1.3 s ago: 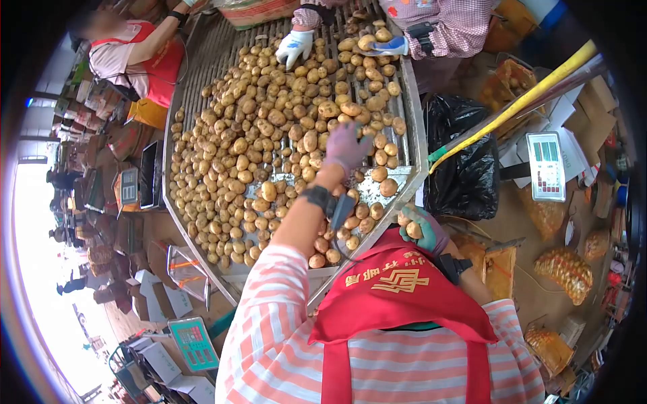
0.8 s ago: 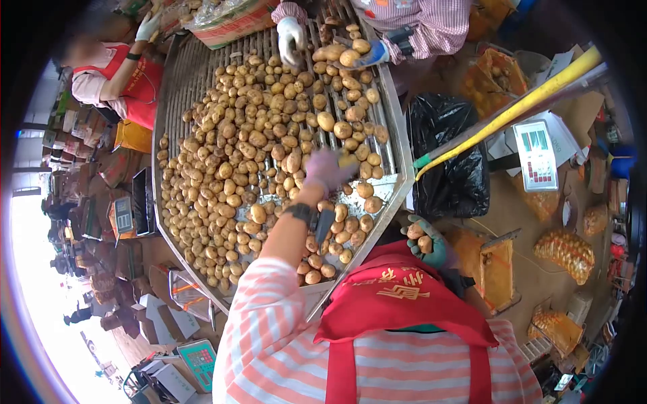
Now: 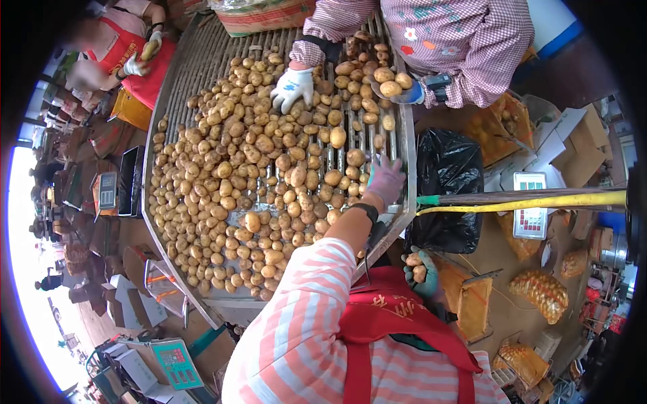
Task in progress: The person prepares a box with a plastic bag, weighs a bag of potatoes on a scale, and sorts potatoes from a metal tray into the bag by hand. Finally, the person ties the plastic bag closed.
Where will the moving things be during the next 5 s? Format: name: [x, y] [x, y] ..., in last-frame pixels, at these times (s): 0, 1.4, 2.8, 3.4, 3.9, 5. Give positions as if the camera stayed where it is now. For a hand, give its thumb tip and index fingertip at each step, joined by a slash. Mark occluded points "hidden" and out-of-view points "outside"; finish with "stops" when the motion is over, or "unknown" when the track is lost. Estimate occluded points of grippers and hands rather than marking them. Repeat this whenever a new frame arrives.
handful of small potatoes: [416, 267] [440, 293] hidden hidden hidden hidden
small potato: hidden hidden hidden [295, 308] [238, 384] hidden
left hand: [395, 189]/[396, 176] [438, 272]/[447, 270] [379, 259]/[392, 264] [282, 299]/[291, 297] [238, 380]/[238, 373] [256, 217]/[235, 214]
right hand: [424, 254]/[414, 249] [449, 286]/[438, 281] [455, 279]/[447, 267] [363, 241]/[362, 242] [368, 231]/[367, 234] [356, 243]/[352, 245]

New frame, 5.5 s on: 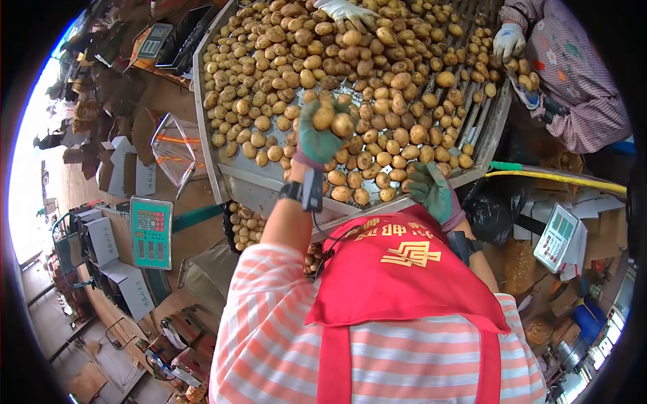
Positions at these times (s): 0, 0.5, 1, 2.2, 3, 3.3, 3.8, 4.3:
metal divider bar: [283, 188] [283, 188] [288, 189] [206, 135] [214, 140] stops
pair of large potatoes: [333, 120] [472, 215] hidden hidden hidden hidden hidden hidden
pair of small potatoes: hidden hidden hidden hidden hidden [430, 215] [448, 221] [332, 221]
left hand: [318, 101]/[334, 102] [360, 178]/[361, 169] [292, 181]/[269, 188] [224, 133]/[201, 130] [362, 202]/[363, 183] [387, 194]/[394, 174] [430, 213]/[437, 207] [316, 203]/[337, 212]
right hand: [436, 167]/[417, 164] [490, 204]/[472, 195] [481, 186]/[468, 182] [433, 178]/[426, 178] [385, 199]/[395, 186] [427, 203]/[423, 197] [447, 209]/[442, 199] [408, 188]/[419, 162]

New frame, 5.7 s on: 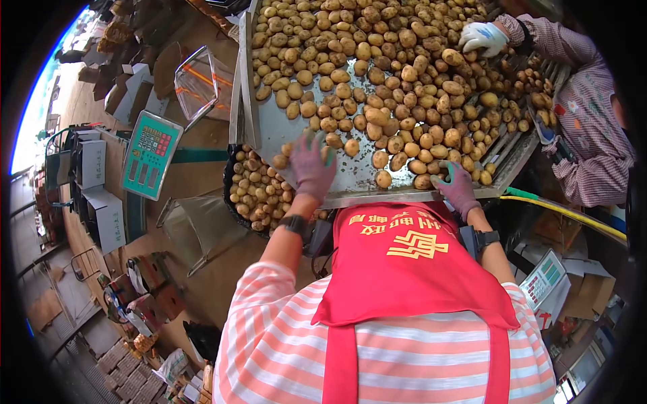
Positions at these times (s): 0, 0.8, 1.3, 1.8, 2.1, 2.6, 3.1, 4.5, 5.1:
handful of small potatoes: hidden hidden hidden hidden hidden hidden [371, 160] [367, 165] [350, 159]
left hand: [333, 153]/[323, 135] [366, 151]/[363, 141] [323, 136]/[313, 117] [339, 127]/[333, 112] [370, 146]/[365, 124] [358, 136]/[360, 134] [364, 140]/[376, 142] [359, 147]/[368, 145] [341, 141]/[358, 142]
right hand: [434, 181]/[442, 165] [481, 192]/[470, 192] [478, 178]/[471, 174] [389, 158]/[390, 128] [394, 128]/[392, 111] [395, 126]/[396, 113] [405, 96]/[404, 77] [399, 136]/[407, 111] [357, 180]/[347, 150]

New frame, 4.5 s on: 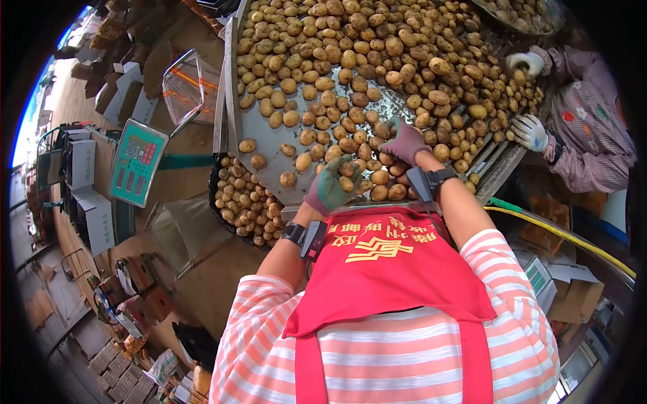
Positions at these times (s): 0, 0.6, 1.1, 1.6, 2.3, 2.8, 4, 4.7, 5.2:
handful of small potatoes: [348, 177] [328, 173] [292, 150] hidden hidden hidden hidden hidden hidden
handful of small potatoes: hidden hidden hidden hidden hidden hidden [357, 176] [383, 190] [371, 190]
left hand: [340, 159]/[349, 157] [321, 154]/[338, 155] [275, 140]/[288, 137] [235, 93]/[234, 88] [298, 106]/[298, 100] [338, 171]/[338, 160] [354, 158]/[360, 156] [386, 169]/[393, 179] [369, 164]/[371, 179]
right hand: [381, 147]/[391, 121] [334, 195]/[326, 165] [361, 164]/[359, 155] [409, 177]/[411, 170] [415, 181]/[418, 172] [373, 165]/[365, 147] [431, 119]/[432, 114] [425, 129]/[422, 113] [465, 153]/[472, 140]

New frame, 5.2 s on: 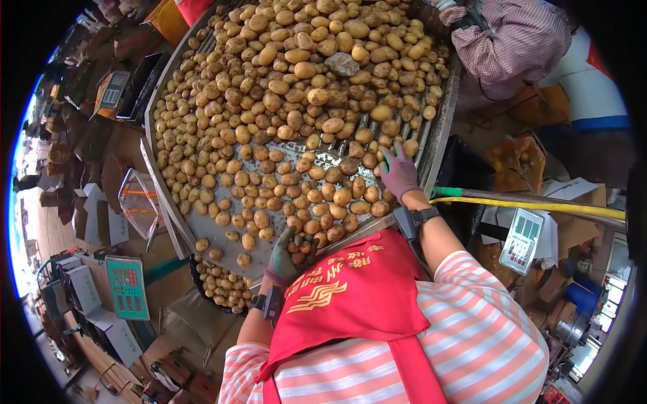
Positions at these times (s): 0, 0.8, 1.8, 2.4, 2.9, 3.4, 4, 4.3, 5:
handful of small potatoes: [300, 248] [305, 247] [305, 242] [306, 242] [187, 237] hidden hidden hidden hidden
round potato: hidden hidden hidden hidden hidden hidden [259, 211] [321, 229] [409, 247]
left hand: [290, 227]/[296, 240] [297, 226]/[303, 237] [288, 224]/[304, 224] [287, 223]/[308, 216] [169, 233]/[180, 225] [202, 211]/[191, 205] [262, 210]/[257, 206] [317, 247]/[316, 223] [348, 211]/[349, 190]
right hand: [382, 164]/[384, 147] [392, 150]/[401, 130] [364, 156]/[375, 143] [310, 220]/[307, 204] [318, 202]/[313, 188] [333, 213]/[331, 201] [338, 218]/[336, 207] [334, 224]/[323, 221] [413, 229]/[404, 234]

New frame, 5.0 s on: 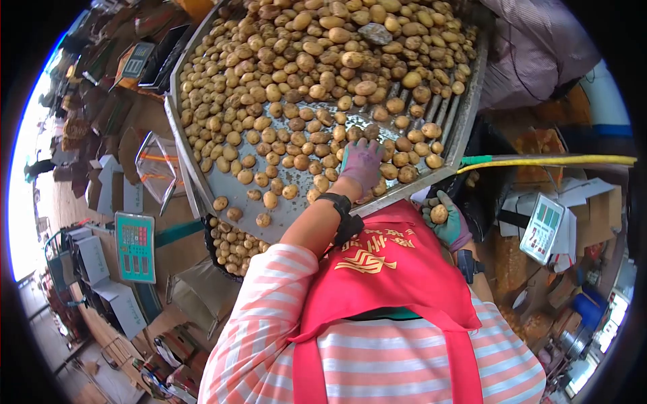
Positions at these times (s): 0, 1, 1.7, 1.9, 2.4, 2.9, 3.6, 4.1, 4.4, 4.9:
large potato: [362, 155] [435, 198] hidden hidden hidden hidden hidden hidden hidden hidden
oval potato: hidden hidden hidden hidden hidden hidden hidden hidden [391, 178] [456, 202]
left hand: [378, 172]/[380, 150] [375, 180]/[378, 182] [326, 183]/[337, 185] [322, 194]/[334, 194] [314, 194]/[325, 194] [313, 197]/[324, 197] [311, 188]/[302, 179] [357, 158]/[345, 146] [317, 177]/[319, 168] [238, 198]/[218, 196]
right hand: [443, 195]/[433, 200] [446, 202]/[436, 189] [432, 138]/[442, 127] [422, 123]/[430, 118] [486, 204]/[475, 205] [391, 175]/[403, 156] [393, 169]/[393, 160] [397, 166]/[386, 165] [393, 163]/[383, 167] [460, 186]/[449, 189]

